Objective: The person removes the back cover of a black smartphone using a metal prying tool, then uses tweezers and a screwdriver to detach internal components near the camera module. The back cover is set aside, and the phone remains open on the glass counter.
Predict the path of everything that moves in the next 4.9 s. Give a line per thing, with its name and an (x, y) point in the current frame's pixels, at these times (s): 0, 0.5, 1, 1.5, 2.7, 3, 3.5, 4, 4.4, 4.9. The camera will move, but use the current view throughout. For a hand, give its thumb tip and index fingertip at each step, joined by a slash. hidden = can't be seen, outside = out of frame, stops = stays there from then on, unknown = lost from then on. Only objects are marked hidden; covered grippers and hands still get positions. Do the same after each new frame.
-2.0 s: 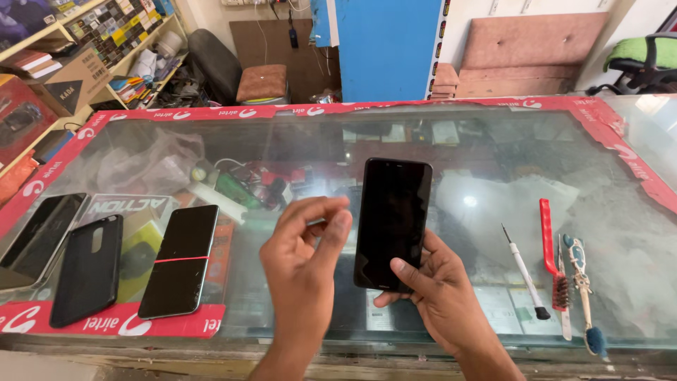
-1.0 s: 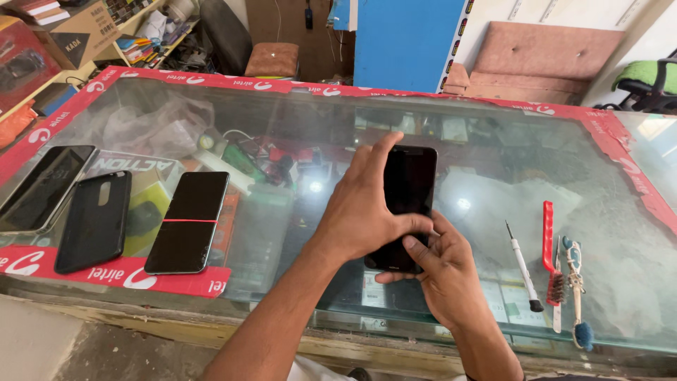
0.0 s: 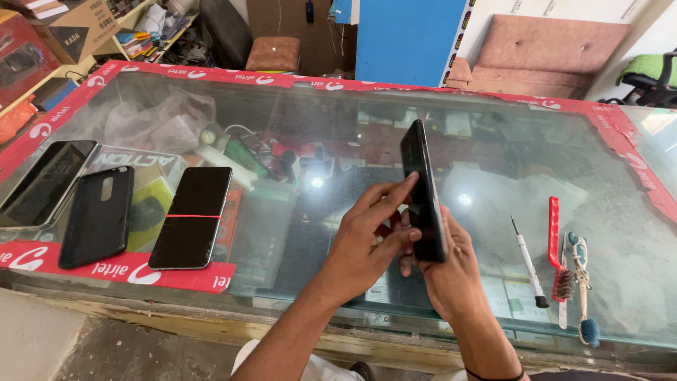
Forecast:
black smartphone: (423, 190) (419, 197) (407, 211) (413, 239) (423, 234) stops
black phone back cover: hidden (419, 197) (416, 218) (413, 239) (421, 234) stops
left hand: (416, 236)/(416, 175) (401, 209)/(388, 150) (404, 193)/(400, 148) (393, 191)/(389, 165) (404, 167)/(417, 159) (399, 163)/(415, 162) (400, 171)/(416, 160) (403, 157)/(417, 157) (402, 160)/(414, 167) (396, 156)/(416, 157)
right hand: (444, 211)/(417, 191) (431, 226)/(413, 207) (420, 227)/(393, 198) (415, 262)/(413, 211) (449, 238)/(403, 227) (446, 236)/(399, 229) (448, 233)/(402, 226) (446, 234)/(400, 221) stops

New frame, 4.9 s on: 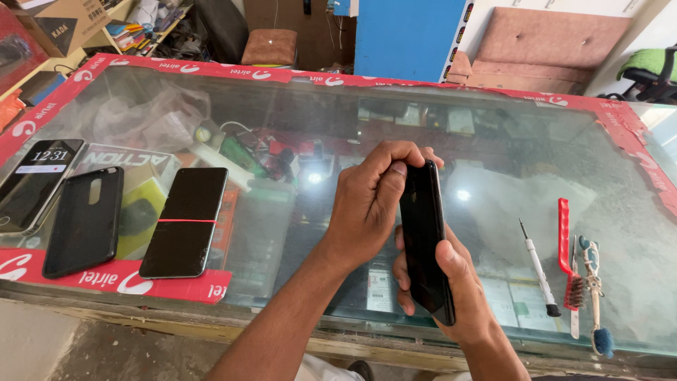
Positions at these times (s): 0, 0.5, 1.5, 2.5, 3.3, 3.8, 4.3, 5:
left hand: (398, 160)/(420, 161) (409, 172)/(421, 184) (409, 151)/(421, 161) (410, 157)/(422, 161) (420, 156)/(428, 165) (404, 156)/(423, 160) (414, 156)/(425, 160) (410, 156)/(424, 163)

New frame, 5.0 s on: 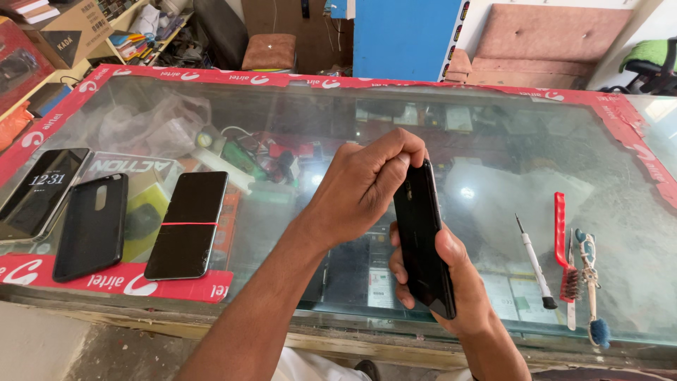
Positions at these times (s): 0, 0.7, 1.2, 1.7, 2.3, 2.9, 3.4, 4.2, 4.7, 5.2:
black smartphone: (424, 238) (423, 238) (422, 238) (422, 239) (422, 237) (386, 228) (384, 221) (395, 210) (393, 222) (397, 224)
black phone back cover: (422, 238) (420, 238) (420, 238) (420, 239) (420, 237) (385, 228) (382, 221) (394, 210) (389, 222) (395, 224)
metal tweezers: (571, 284) (571, 284) (571, 284) (571, 284) (571, 284) (571, 284) (558, 313) (495, 189) (490, 211) (481, 224)
left hand: (402, 156)/(416, 162) (397, 159)/(414, 158) (394, 161)/(410, 164) (397, 159)/(413, 163) (397, 155)/(412, 159) (402, 204)/(383, 193) (395, 194)/(381, 188) (419, 207)/(392, 164) (410, 220)/(396, 177) (417, 222)/(397, 176)
right hand: (449, 231)/(400, 219) (447, 230)/(399, 221) (447, 231)/(398, 222) (447, 231)/(398, 222) (448, 229)/(399, 219) (460, 282)/(454, 267) (576, 350)/(566, 327) (533, 178)/(528, 179) (531, 206)/(518, 188) (481, 220)/(485, 215)

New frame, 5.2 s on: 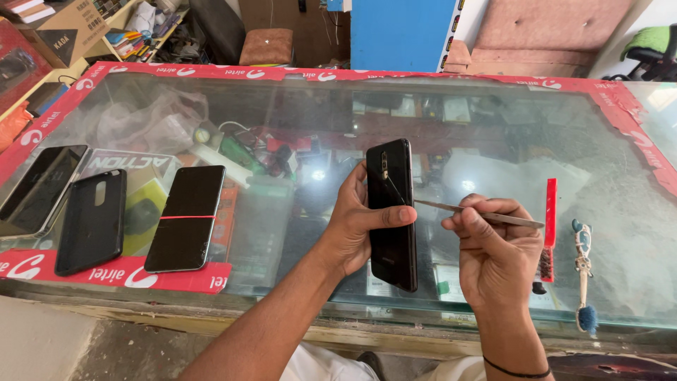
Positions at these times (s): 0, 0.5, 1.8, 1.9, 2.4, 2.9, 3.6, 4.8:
black smartphone: (394, 215) (389, 200) stops
black phone back cover: (391, 215) (388, 200) (382, 193) stops
metal tweezers: (478, 213) (493, 238) (469, 270) (469, 265) (483, 265) (483, 267) (471, 272) (475, 287)
left hand: (412, 212)/(393, 167) (403, 204)/(386, 155) (393, 197)/(375, 154) (395, 197)/(375, 153) (396, 197)/(375, 154) (401, 201)/(373, 156) (405, 201)/(374, 150) (404, 197)/(372, 149)
right hand: (478, 209)/(482, 205) (484, 229)/(472, 222) (432, 242)/(432, 235) (429, 241)/(430, 234) (440, 238)/(442, 233) (437, 237)/(442, 233) (428, 240)/(433, 237) (427, 247)/(430, 240)

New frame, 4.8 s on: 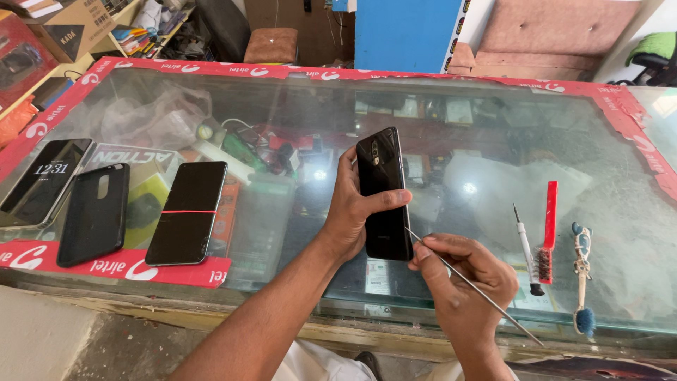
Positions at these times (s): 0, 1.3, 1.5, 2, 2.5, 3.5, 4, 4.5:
metal tweezers: (474, 287) (473, 279) (473, 279) (456, 283) (455, 283) (451, 280) (454, 281) (446, 287)
left hand: (404, 196)/(373, 148) (406, 196)/(372, 148) (406, 196)/(373, 147) (402, 194)/(375, 147) (405, 196)/(378, 147) (394, 190)/(360, 165) (396, 193)/(364, 164) (382, 190)/(363, 163)
right hand: (427, 247)/(430, 239) (425, 239)/(430, 235) (423, 239)/(428, 234) (414, 243)/(417, 234) (409, 244)/(415, 238) (407, 246)/(411, 213) (403, 250)/(407, 215) (414, 251)/(420, 208)

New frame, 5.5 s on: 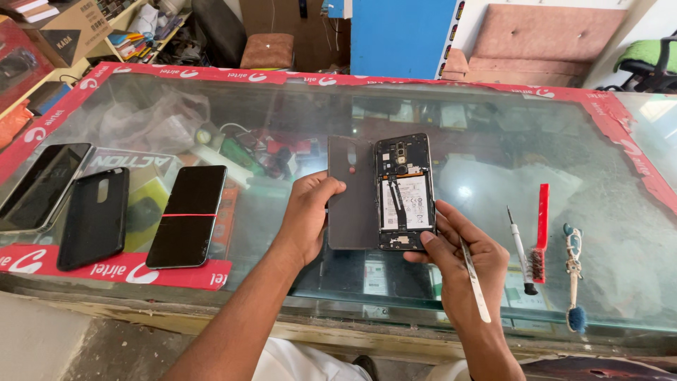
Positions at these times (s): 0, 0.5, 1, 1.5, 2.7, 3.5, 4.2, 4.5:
black phone back cover: (352, 193) (353, 194) (351, 194) (345, 193) (362, 190) (295, 195) (224, 206) (241, 205)
metal tweezers: (473, 275) (489, 272) (490, 274) (494, 275) (493, 273) stops
left hand: (343, 181)/(353, 185) (338, 190)/(345, 178) (361, 203)/(355, 177) (357, 201)/(346, 174) (337, 203)/(349, 190) (275, 185)/(262, 167) (211, 194)/(197, 194) (236, 196)/(218, 195)

